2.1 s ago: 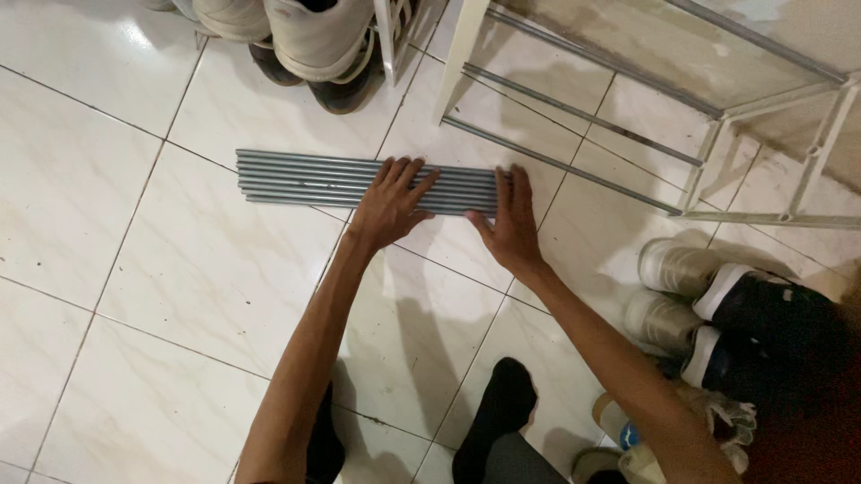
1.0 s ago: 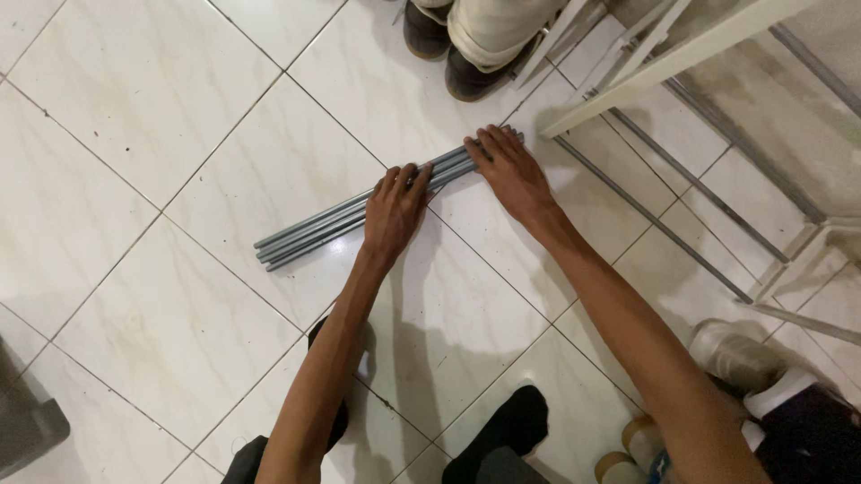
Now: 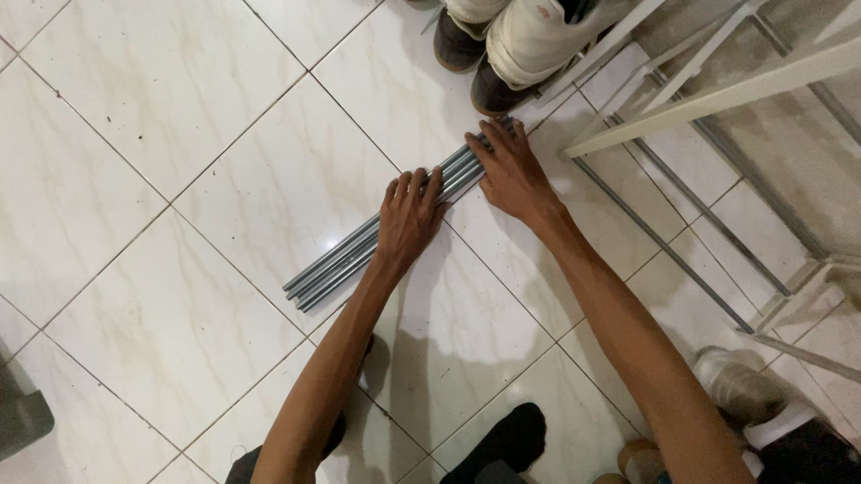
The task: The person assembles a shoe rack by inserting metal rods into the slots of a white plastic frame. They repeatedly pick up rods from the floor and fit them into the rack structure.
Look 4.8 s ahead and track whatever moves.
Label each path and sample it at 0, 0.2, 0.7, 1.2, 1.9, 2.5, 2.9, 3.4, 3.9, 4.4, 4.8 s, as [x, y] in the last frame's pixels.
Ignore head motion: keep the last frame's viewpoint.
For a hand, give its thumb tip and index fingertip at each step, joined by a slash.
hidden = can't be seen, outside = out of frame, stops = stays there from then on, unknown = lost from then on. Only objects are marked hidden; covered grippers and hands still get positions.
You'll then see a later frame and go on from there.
gray metal rod: [807, 78] [807, 78] [807, 78] [807, 78] [807, 78] [807, 78] [807, 78] outside outside outside outside
white plastic rack side frame: [706, 74] [706, 74] [706, 74] [706, 74] [706, 74] [706, 74] [706, 74] outside outside outside outside
left hand: [446, 205]/[436, 168] [450, 204]/[438, 165] [472, 203]/[459, 163] [567, 205]/[579, 168] [655, 174]/[696, 137] [696, 131]/[716, 85] [668, 133]/[677, 78] [652, 119]/[690, 64] [666, 112]/[698, 60] [654, 117]/[692, 57] [660, 112]/[699, 54]
right hand: [480, 175]/[473, 136] [482, 174]/[471, 137] [509, 171]/[502, 143] [612, 195]/[614, 182] [636, 221]/[642, 215] [618, 229]/[626, 234] [690, 158]/[701, 150] [704, 70]/[715, 58] [698, 72]/[706, 60] [696, 60]/[697, 65] [696, 69]/[700, 61]

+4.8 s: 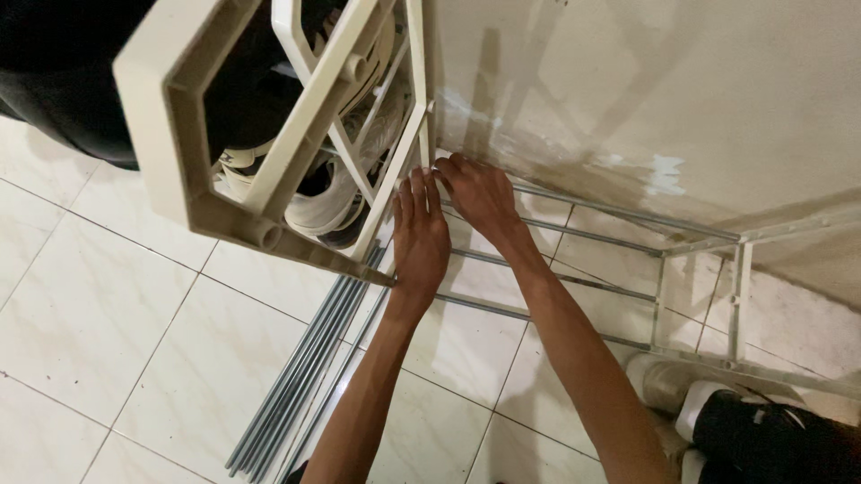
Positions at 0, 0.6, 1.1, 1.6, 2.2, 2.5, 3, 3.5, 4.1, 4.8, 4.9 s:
gray metal rod: [587, 204] [584, 201] [578, 202] [585, 210] [587, 208] [590, 208] [606, 204] [612, 198] [623, 198] stops
white plastic rack side frame: [320, 114] [317, 114] [319, 118] [297, 108] [307, 114] [346, 142] [471, 228] stops
white plastic rack side frame: [807, 302] [807, 302] [807, 302] [807, 302] [807, 302] [807, 302] [807, 302] outside outside outside outside
left hand: [429, 219]/[424, 174] [430, 220]/[424, 175] [434, 219]/[424, 174] [430, 215]/[424, 173] [432, 214]/[424, 175] [453, 215]/[452, 184] [618, 226]/[635, 192] [709, 215]/[723, 197] [732, 206]/[728, 202] stops
right hand: [441, 176]/[441, 169] [439, 171]/[442, 161] [443, 175]/[436, 170] [440, 184]/[443, 179] [479, 188]/[480, 182] [557, 201]/[559, 196] [697, 241]/[730, 223] [711, 252]/[743, 214] [714, 256]/[753, 215] stops

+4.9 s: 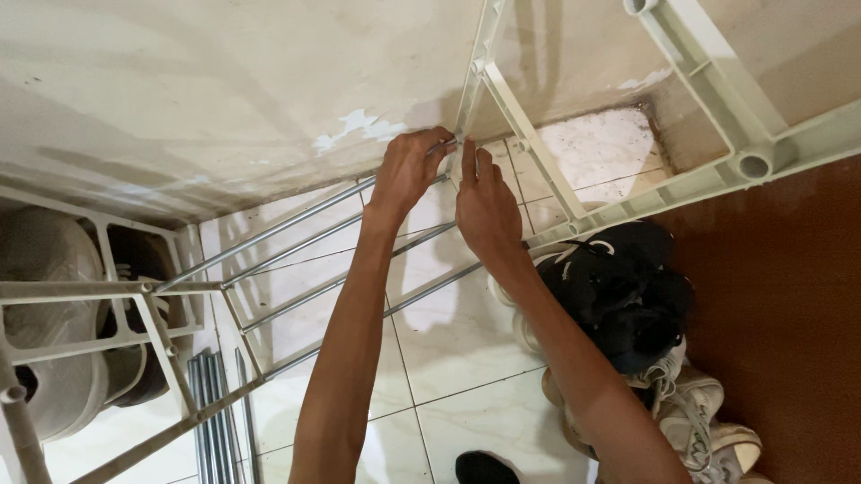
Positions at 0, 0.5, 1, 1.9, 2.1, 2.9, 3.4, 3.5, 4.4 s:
white plastic rack side frame: [675, 91] [683, 95] [687, 94] [698, 91] [686, 93] [702, 92] [721, 92] [724, 89] [720, 79]
left hand: [451, 144]/[449, 140] [445, 154]/[453, 140] [449, 143]/[452, 136] [441, 148]/[452, 134] [442, 151]/[451, 136] [447, 148]/[448, 138] [445, 153]/[450, 138] [448, 148]/[449, 138] [442, 164]/[443, 154]
right hand: [467, 190]/[473, 138] [460, 190]/[475, 139] [463, 192]/[474, 141] [460, 189]/[475, 138] [456, 192]/[475, 139] [454, 191]/[472, 141] [453, 192]/[475, 141] [452, 190]/[476, 141] [447, 183]/[467, 133]

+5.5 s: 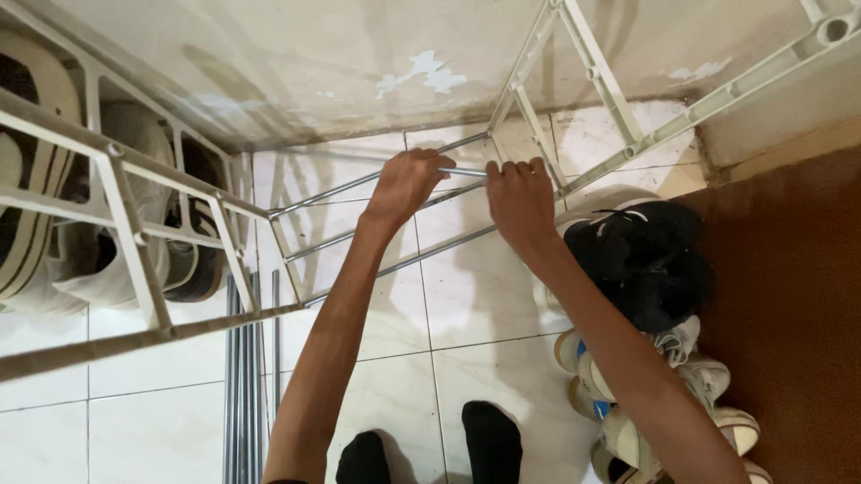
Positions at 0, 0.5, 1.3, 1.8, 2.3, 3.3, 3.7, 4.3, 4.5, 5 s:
gray metal rod: [414, 165] [397, 183] [382, 166] [401, 171] [428, 201] [302, 293] [226, 360] [200, 407] [198, 414] [193, 419]
left hand: [448, 178]/[449, 168] [404, 213]/[406, 192] [375, 211]/[368, 179] [379, 199]/[367, 168] [369, 201]/[379, 183] [274, 322]/[270, 315] [223, 379]/[212, 371] [225, 405]/[170, 393] [222, 407]/[165, 395] [205, 407]/[170, 395]
right hand: [491, 180]/[497, 177] [481, 214]/[473, 199] [473, 216]/[465, 200] [485, 214]/[469, 192] [503, 221]/[494, 200] [362, 252]/[357, 252] [276, 299]/[259, 300] [217, 348]/[206, 352] [212, 353]/[198, 357] [201, 353]/[164, 357]

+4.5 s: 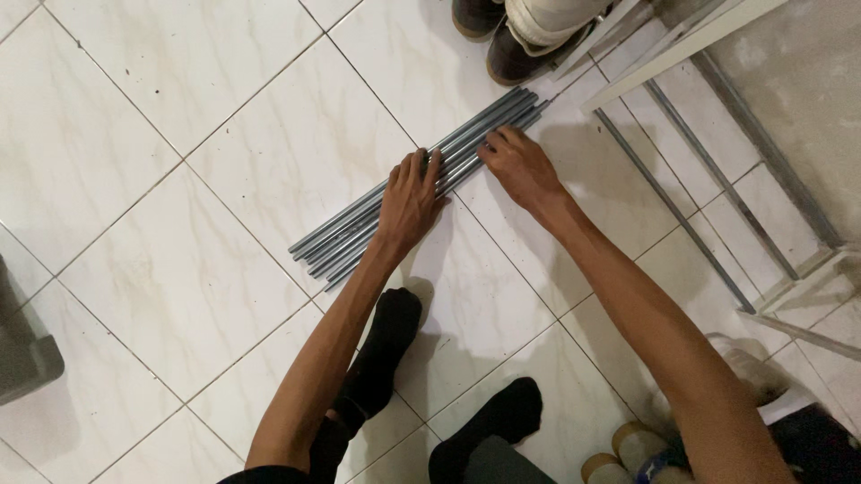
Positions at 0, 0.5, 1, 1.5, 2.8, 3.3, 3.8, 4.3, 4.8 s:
bundle of gray metal rods: [417, 186] [413, 182] [411, 188] [396, 186] stops
gray metal rod: [673, 210] [673, 210] [673, 210] [673, 210] [651, 235] [648, 229] [641, 240] [655, 236] [641, 224]
white plastic rack side frame: [679, 40] [679, 40] [679, 40] [679, 40] [691, 13] [658, 5] [657, 13] [670, 21] [654, 12]
left hand: [447, 202]/[435, 149] [438, 188]/[434, 152] [448, 192]/[445, 150] [550, 180]/[556, 145] [619, 119]/[618, 100] [607, 110]/[606, 101] [598, 120]/[604, 104] [641, 143]/[635, 144] [716, 239]/[739, 224]
right hand: [497, 161]/[485, 151] [498, 153]/[479, 124] [503, 155]/[489, 124] [599, 161]/[610, 145] [617, 132]/[620, 115] [616, 120]/[615, 109] [601, 145]/[600, 138] [648, 167]/[654, 160] [765, 257]/[766, 258]

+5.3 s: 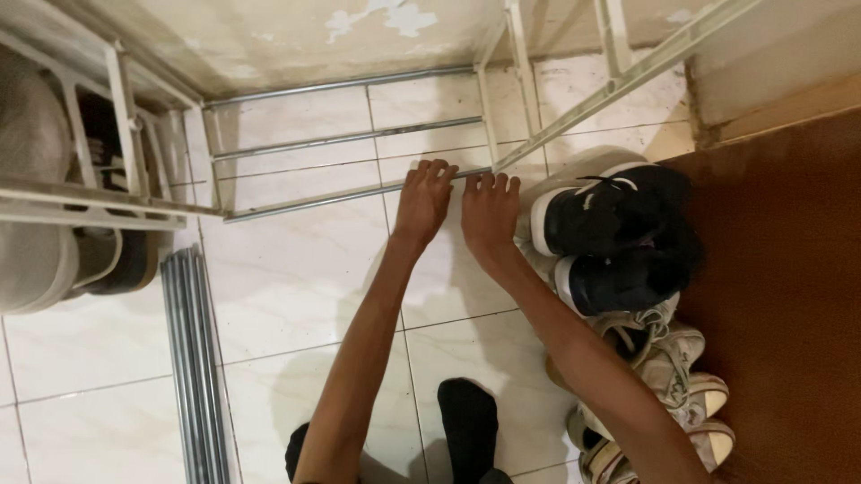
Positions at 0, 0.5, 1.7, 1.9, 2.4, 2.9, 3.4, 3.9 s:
white plastic rack side frame: [612, 40] [621, 44] [629, 47] [635, 47] [625, 46] stops
left hand: [448, 187]/[454, 170] [490, 177]/[496, 164] [491, 176]/[498, 168] [495, 171]/[494, 167] [492, 170]/[493, 166] [490, 173]/[494, 168] stops
right hand: [476, 197]/[480, 183] [503, 201]/[507, 169] [498, 207]/[504, 179] [499, 212]/[506, 180] [499, 208]/[504, 181] [501, 214]/[505, 183] [500, 211]/[504, 182] [504, 217]/[505, 187]

